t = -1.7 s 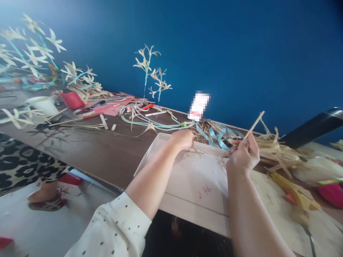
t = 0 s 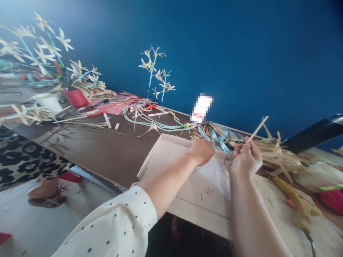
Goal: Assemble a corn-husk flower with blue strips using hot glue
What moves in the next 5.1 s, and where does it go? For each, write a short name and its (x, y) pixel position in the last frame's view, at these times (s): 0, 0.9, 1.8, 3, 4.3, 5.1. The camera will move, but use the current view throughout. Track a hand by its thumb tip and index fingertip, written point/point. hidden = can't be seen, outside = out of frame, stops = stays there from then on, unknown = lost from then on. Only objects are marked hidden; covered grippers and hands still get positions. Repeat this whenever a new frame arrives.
long pale corn-husk strip: (257, 130) (212, 128) (208, 130) (205, 131) (207, 130) (208, 132)
left hand: (208, 151)/(207, 153) (213, 136)/(211, 138) (210, 139)/(210, 140) (206, 138)/(205, 142) stops
right hand: (247, 140)/(245, 137) (217, 142)/(213, 136) (214, 141)/(211, 136) (210, 141)/(208, 137) (211, 143)/(208, 136) (214, 143)/(211, 136)

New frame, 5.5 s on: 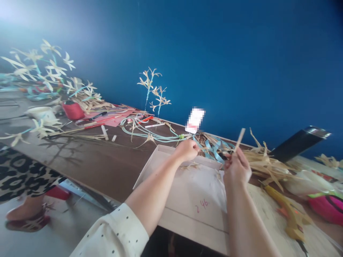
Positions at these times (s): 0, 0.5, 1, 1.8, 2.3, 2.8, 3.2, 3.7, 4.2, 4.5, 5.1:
long pale corn-husk strip: (240, 140) (253, 145) (248, 141) (258, 140) (250, 139) (247, 139) (247, 139) (245, 139) (243, 139) (223, 135) (211, 135)
left hand: (198, 151)/(198, 154) (187, 162)/(190, 162) (188, 169)/(187, 164) (198, 156)/(198, 158) (194, 160)/(194, 160) (193, 159)/(194, 160) (208, 169)/(203, 164) (203, 161)/(200, 162) (201, 147)/(199, 147) (201, 144)/(201, 145) (205, 144)/(203, 146)
right hand: (232, 150)/(235, 147) (242, 152)/(242, 151) (240, 151)/(238, 149) (246, 153)/(245, 149) (241, 151)/(239, 148) (239, 150)/(237, 148) (239, 150)/(237, 147) (239, 150)/(236, 148) (236, 149)/(233, 148) (221, 149)/(219, 146) (213, 152)/(211, 152)

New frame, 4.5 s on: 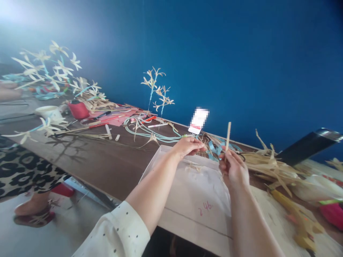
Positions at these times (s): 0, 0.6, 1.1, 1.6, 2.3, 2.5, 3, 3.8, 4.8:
long pale corn-husk strip: (228, 136) (216, 136) (218, 137) (217, 137) (220, 141) hidden hidden hidden hidden
black-handled scissors: hidden (239, 155) (239, 155) (239, 155) (239, 155) (239, 155) (237, 154) (234, 152) (246, 132)
small corn-husk piece: (204, 147) (209, 147) (211, 147) (211, 148) (199, 141) (197, 140) (198, 142) (200, 140) (207, 138)
left hand: (205, 145)/(204, 146) (210, 145)/(207, 147) (208, 149)/(211, 144) (214, 146)/(210, 148) (200, 140)/(200, 141) (199, 140)/(198, 141) (201, 143)/(199, 144) (202, 143)/(200, 142) (211, 138)/(206, 141)
right hand: (226, 150)/(223, 147) (217, 153)/(215, 153) (219, 153)/(218, 154) (218, 152)/(214, 150) (221, 153)/(219, 150) (221, 160)/(219, 155) (240, 148)/(237, 145) (237, 150)/(234, 147) (246, 134)/(246, 132)

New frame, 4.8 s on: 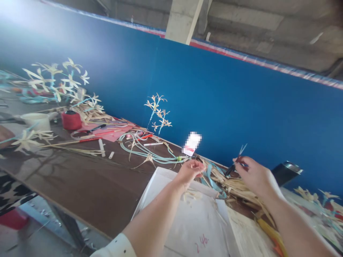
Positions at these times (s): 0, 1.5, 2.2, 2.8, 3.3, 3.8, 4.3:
black-handled scissors: (236, 163) (205, 178) (204, 174) (200, 178) (203, 178) (204, 178) (206, 177)
small corn-husk piece: (204, 166) (191, 158) (193, 157) (196, 160) (197, 160) (197, 162) (198, 162)
left hand: (207, 167)/(202, 168) (194, 157)/(191, 157) (195, 158)/(193, 158) (198, 161)/(195, 159) (197, 162)/(195, 160) (196, 165)/(196, 163) (196, 165)/(198, 162)
right hand: (235, 164)/(235, 162) (202, 179)/(201, 176) (209, 175)/(201, 170) (200, 182)/(196, 176) (202, 181)/(199, 175) (203, 181)/(199, 175) (205, 180)/(202, 174)

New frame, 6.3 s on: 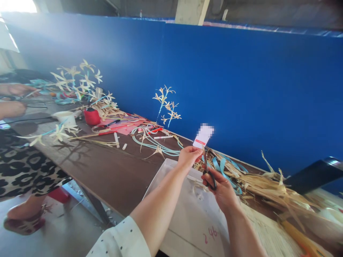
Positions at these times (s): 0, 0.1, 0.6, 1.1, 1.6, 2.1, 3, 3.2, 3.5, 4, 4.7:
right hand: (205, 174)/(204, 167) (205, 174)/(204, 167) (205, 174)/(204, 167) (209, 171)/(208, 166) (210, 173)/(207, 167) (210, 172)/(208, 167) (211, 171)/(209, 166) (212, 171)/(209, 166) (211, 171)/(208, 166) (209, 171)/(208, 166) (208, 172)/(205, 167)

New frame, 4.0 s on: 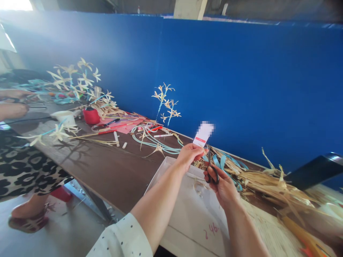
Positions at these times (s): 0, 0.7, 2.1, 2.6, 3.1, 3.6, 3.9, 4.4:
right hand: (209, 168)/(208, 164) (208, 170)/(206, 164) (205, 171)/(203, 165) stops

